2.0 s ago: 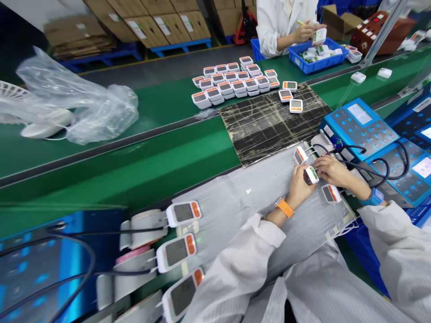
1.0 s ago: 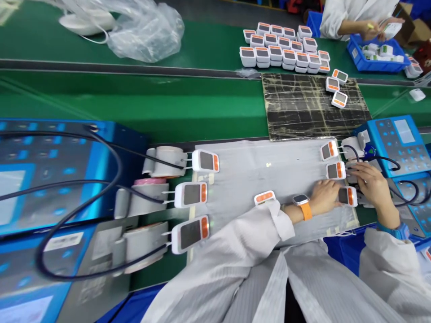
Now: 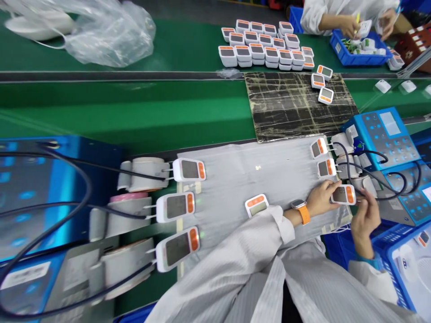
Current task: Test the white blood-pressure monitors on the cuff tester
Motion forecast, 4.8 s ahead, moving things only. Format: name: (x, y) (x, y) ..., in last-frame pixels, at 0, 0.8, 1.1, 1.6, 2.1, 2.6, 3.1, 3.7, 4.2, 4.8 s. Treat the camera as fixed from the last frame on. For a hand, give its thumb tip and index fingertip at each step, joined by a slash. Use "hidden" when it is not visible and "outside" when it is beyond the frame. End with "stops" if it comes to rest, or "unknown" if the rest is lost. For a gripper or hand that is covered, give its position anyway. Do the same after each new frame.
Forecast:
white blood-pressure monitor: (343, 195) (343, 193) (341, 194) (331, 195) (323, 106) (322, 97) stops
white blood-pressure monitor: (257, 206) (257, 206) (257, 206) (257, 206) (260, 210) (288, 192) (327, 200) (331, 198) stops
left hand: (341, 206)/(342, 182) (340, 206)/(340, 182) (339, 206)/(339, 183) (323, 211)/(327, 184) (265, 207)/(252, 192) (285, 199)/(286, 175) (322, 203)/(334, 189) (333, 208)/(330, 188) unknown
right hand: (363, 201)/(366, 189) (343, 202)/(358, 191) (339, 201)/(355, 191) (336, 190)/(335, 192) (322, 103)/(323, 105) (294, 188)/(290, 181) (340, 199)/(335, 189) (338, 194)/(332, 193) stops

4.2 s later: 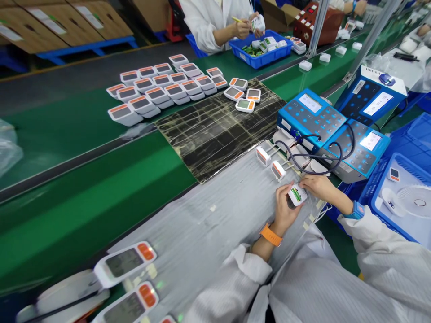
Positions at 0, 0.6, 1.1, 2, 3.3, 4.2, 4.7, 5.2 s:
right hand: (302, 185)/(300, 187) (302, 185)/(301, 187) (303, 184)/(302, 187) (310, 189)/(305, 191) (310, 190)/(307, 192) (301, 184)/(308, 174) (215, 242)/(198, 237) (149, 272)/(125, 255)

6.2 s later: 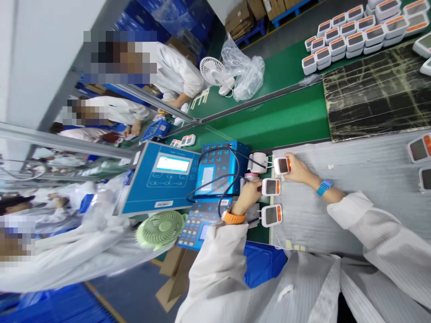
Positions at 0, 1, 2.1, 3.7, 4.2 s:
white blood-pressure monitor: (282, 165) (277, 185) (311, 194) (411, 75) (391, 96)
white blood-pressure monitor: (271, 187) (271, 187) (314, 180) (426, 63) (427, 68)
left hand: (261, 191)/(266, 189) (264, 188)/(267, 181) (315, 209)/(302, 185) (331, 174)/(332, 167) (332, 174)/(333, 168)
right hand: (283, 175)/(283, 158) (276, 195)/(277, 178) (318, 183)/(313, 179) (423, 84)/(412, 83) (419, 111)/(400, 87)

